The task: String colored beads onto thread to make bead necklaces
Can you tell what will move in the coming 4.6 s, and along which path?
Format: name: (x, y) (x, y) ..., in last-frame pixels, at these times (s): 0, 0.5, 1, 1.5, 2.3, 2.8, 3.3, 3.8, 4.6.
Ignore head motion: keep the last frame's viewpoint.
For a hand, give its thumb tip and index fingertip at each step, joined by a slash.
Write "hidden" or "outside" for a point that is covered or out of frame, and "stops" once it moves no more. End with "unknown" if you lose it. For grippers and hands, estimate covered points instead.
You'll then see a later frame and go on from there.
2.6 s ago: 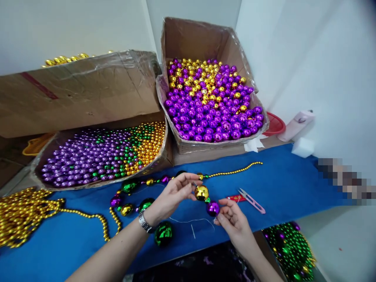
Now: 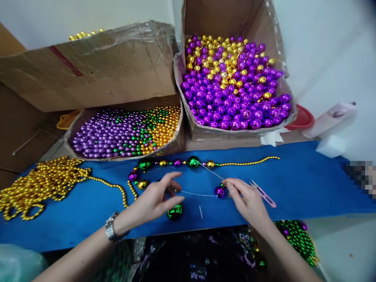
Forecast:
long beading needle: (213, 173) (201, 186) (204, 184) (206, 189) (196, 169) (195, 169) (190, 166) (196, 171) (208, 181)
large green bead: (175, 209) (175, 176) (179, 174) (189, 180) (207, 179) (209, 182) (204, 178) (202, 180) (212, 202)
medium purple bead: (220, 191) (210, 187) (209, 185) (210, 186) hidden hidden hidden hidden hidden
small gold bead: hidden hidden hidden hidden hidden hidden (179, 155) (189, 168) hidden
left hand: (182, 202)/(186, 178) (176, 182)/(178, 163) (180, 178)/(180, 162) (192, 191)/(190, 167) (158, 137)/(158, 137) (169, 129)/(169, 128) (177, 154)/(179, 151) (191, 168)/(190, 164) (207, 168)/(208, 168)
right hand: (229, 186)/(223, 183) (223, 204)/(215, 198) (226, 201)/(218, 195) (221, 200)/(213, 196) (223, 198)/(217, 193) (222, 197)/(216, 193) (219, 194)/(212, 190) (219, 195)/(212, 190) (215, 191)/(207, 189)

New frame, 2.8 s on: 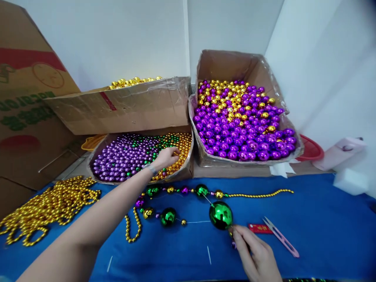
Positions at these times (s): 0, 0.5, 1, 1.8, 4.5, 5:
long beading needle: (207, 200) (202, 196) (209, 202) (222, 215) hidden hidden
large green bead: (221, 215) (215, 210) (214, 212) (224, 241) (194, 217) (194, 217)
medium gold bead: (232, 233) hidden hidden hidden (175, 228) (175, 228)
small gold bead: hidden (192, 184) (202, 198) hidden (205, 216) (205, 216)
left hand: (183, 156)/(182, 155) (191, 183)/(193, 180) (206, 200)/(204, 195) (222, 201)/(222, 202) (172, 156)/(172, 157) (215, 139)/(214, 138)
right hand: (237, 236)/(229, 231) (233, 232)/(225, 226) (233, 233)/(225, 226) (229, 228)/(221, 225) unknown

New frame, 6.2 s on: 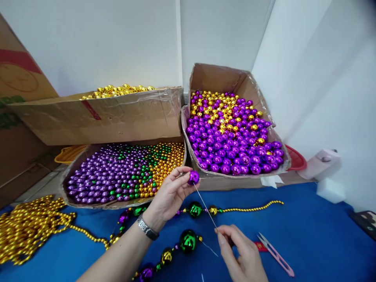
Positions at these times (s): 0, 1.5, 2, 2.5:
long beading needle: (205, 206) (188, 201) (189, 203) (199, 199)
medium purple bead: (193, 178) (200, 223) (201, 224) (211, 219)
small green bead: hidden (169, 176) (179, 185) (190, 181)
left hand: (191, 175)/(190, 170) (167, 176)/(172, 175) (178, 185)/(179, 184) (189, 181)/(189, 180)
right hand: (221, 237)/(215, 238) (209, 238)/(203, 236) (211, 238)/(205, 241) (219, 235)/(214, 238)

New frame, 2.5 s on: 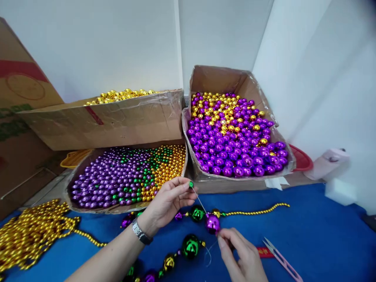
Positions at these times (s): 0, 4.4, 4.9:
right hand: (221, 240)/(217, 244) (246, 131)/(252, 128) (228, 115)/(233, 113)

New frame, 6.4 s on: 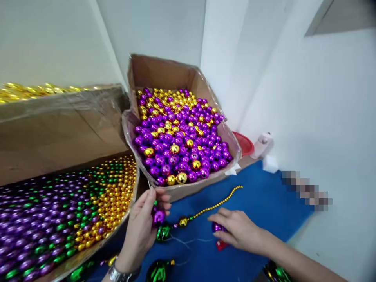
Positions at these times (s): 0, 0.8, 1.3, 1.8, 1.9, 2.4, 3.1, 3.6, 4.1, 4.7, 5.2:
long beading needle: (154, 191) (150, 193) (153, 186) (156, 181) (155, 183) (152, 185) (138, 204) (132, 211) (151, 210) (166, 224) (163, 225)
medium purple bead: (159, 217) (155, 232) (158, 220) (160, 211) (159, 216) (160, 218) (150, 241) (153, 242) (170, 238) (176, 247) (175, 253)
small green bead: (156, 204) (154, 215) (157, 207) (160, 200) (159, 202) (158, 203) (146, 224) (144, 227) (162, 226) (171, 235) (169, 240)
left hand: (160, 191)/(164, 191) (158, 198)/(166, 202) unknown
right hand: (218, 230)/(209, 218) (180, 149)/(174, 141) (164, 121)/(165, 119) (152, 118)/(148, 122) (147, 122)/(142, 127) (165, 155)/(155, 151) (187, 215)/(178, 206) (165, 258)/(163, 244) (176, 245)/(176, 230) (180, 259)/(176, 260) (180, 271)/(176, 273)

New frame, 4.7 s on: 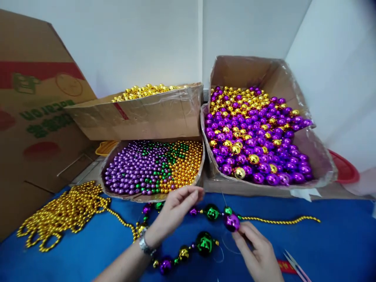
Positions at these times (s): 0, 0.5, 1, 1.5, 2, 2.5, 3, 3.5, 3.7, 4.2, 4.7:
long beading needle: (224, 201) (223, 200) (223, 198) (220, 200) (219, 197) (218, 197) (235, 198) (226, 193) (221, 194) (224, 194) (212, 200)
medium purple bead: (232, 223) (232, 227) (232, 224) (229, 225) (228, 222) (228, 224) (241, 225) (235, 225) (231, 224) (235, 226) (225, 232)
small green bead: (229, 211) (228, 214) (228, 211) (224, 212) (223, 209) (223, 210) (238, 210) (231, 208) (226, 208) (230, 211) (219, 215)
medium gold bead: (240, 173) (240, 173) (240, 173) (240, 173) (240, 173) (240, 173) (232, 172) (222, 170) (217, 173) (211, 174) (206, 182)
left hand: (201, 195)/(204, 191) (170, 170)/(170, 170) (168, 169)/(171, 170) (171, 169)/(173, 170) (177, 174)/(178, 175) (179, 168)/(180, 168) (247, 181)/(250, 171) (224, 168)/(222, 162) (220, 173)/(219, 165) (210, 175)/(212, 168) (205, 179)/(204, 176)
right hand: (235, 234)/(231, 233) (238, 243)/(231, 242) (238, 237)/(234, 241) (235, 239)/(232, 245) (234, 237)/(230, 241) (233, 239)/(231, 247) (244, 239)/(240, 248) (242, 239)/(237, 246) (238, 240)/(235, 249) (242, 244)/(238, 250) (233, 247)/(229, 253)

